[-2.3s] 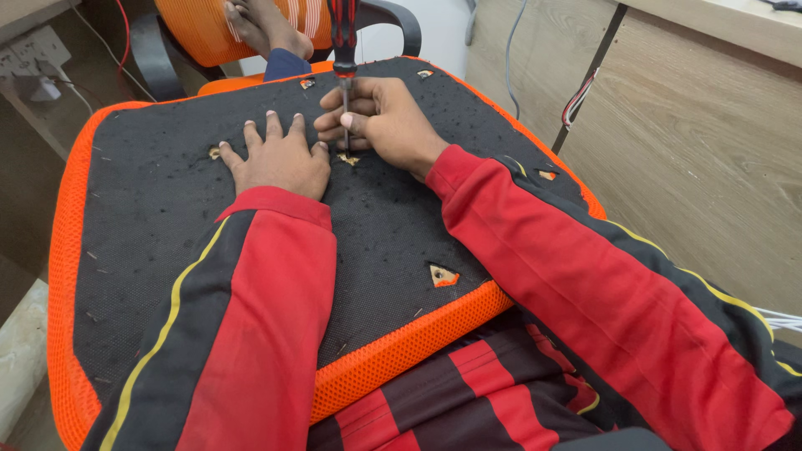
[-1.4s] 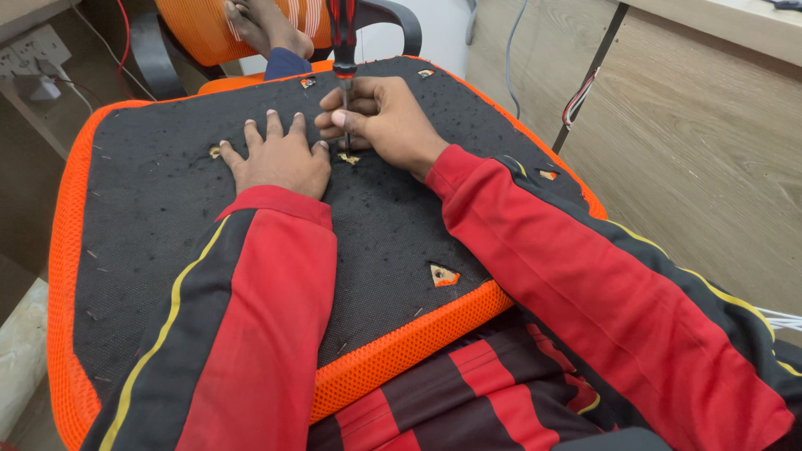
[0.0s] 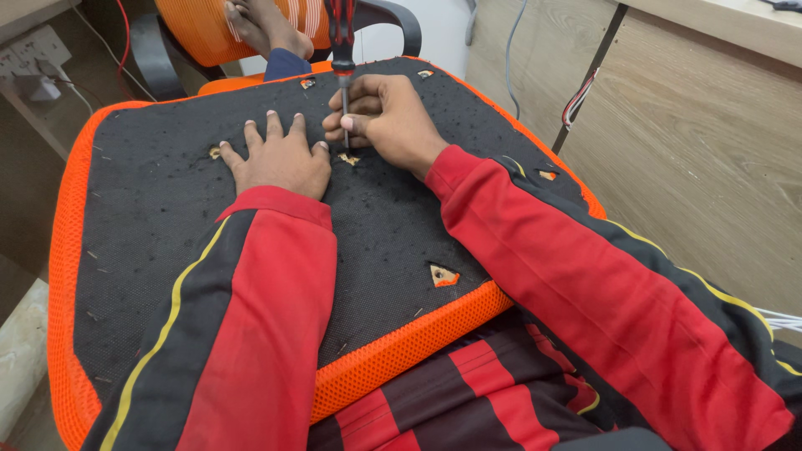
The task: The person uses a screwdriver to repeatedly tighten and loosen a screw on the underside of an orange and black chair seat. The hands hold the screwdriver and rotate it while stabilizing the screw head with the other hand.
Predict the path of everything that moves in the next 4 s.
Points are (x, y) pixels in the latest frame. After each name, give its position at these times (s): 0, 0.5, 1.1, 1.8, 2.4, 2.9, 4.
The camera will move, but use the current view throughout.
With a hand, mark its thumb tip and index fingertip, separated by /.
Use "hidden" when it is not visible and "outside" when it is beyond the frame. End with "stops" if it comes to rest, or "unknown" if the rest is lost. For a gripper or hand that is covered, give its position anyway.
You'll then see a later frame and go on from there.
red and black screwdriver: (342, 61) (345, 63) (343, 64) (348, 61) (343, 62) (342, 63) (367, 58)
left hand: (320, 149)/(294, 117) (318, 149)/(295, 115) (321, 148)/(295, 115) (320, 149)/(294, 116) (320, 149)/(294, 117) (319, 132)/(310, 122) (297, 197)/(291, 171)
right hand: (345, 115)/(332, 103) (343, 118)/(327, 108) (339, 119)/(328, 106) (347, 111)/(328, 99) (343, 109)/(331, 103) (339, 128)/(341, 113) (352, 117)/(351, 104)

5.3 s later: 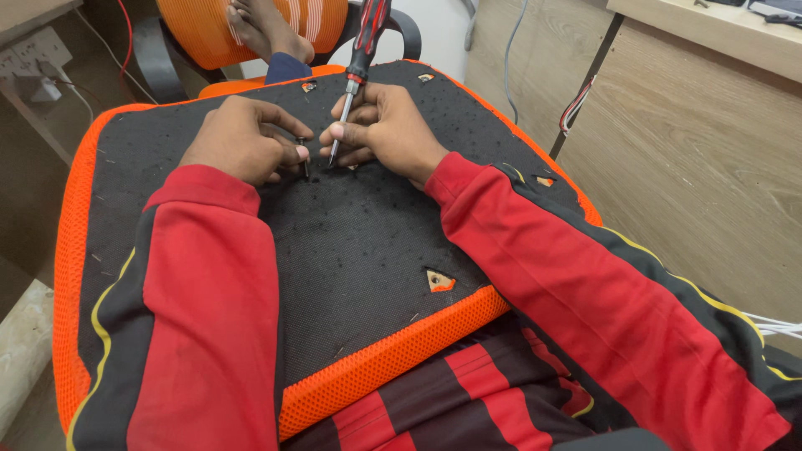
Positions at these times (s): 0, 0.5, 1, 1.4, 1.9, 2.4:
red and black screwdriver: (357, 70) (349, 85) (345, 90) (347, 86) (353, 82) (347, 88)
left hand: (303, 157)/(304, 139) (292, 158)/(287, 143) (289, 157)/(283, 140) (291, 159)/(286, 143) stops
right hand: (336, 126)/(337, 114) (322, 145)/(327, 129) (322, 144)/(326, 129) (318, 147)/(322, 133) (324, 137)/(334, 123) (319, 147)/(325, 133)

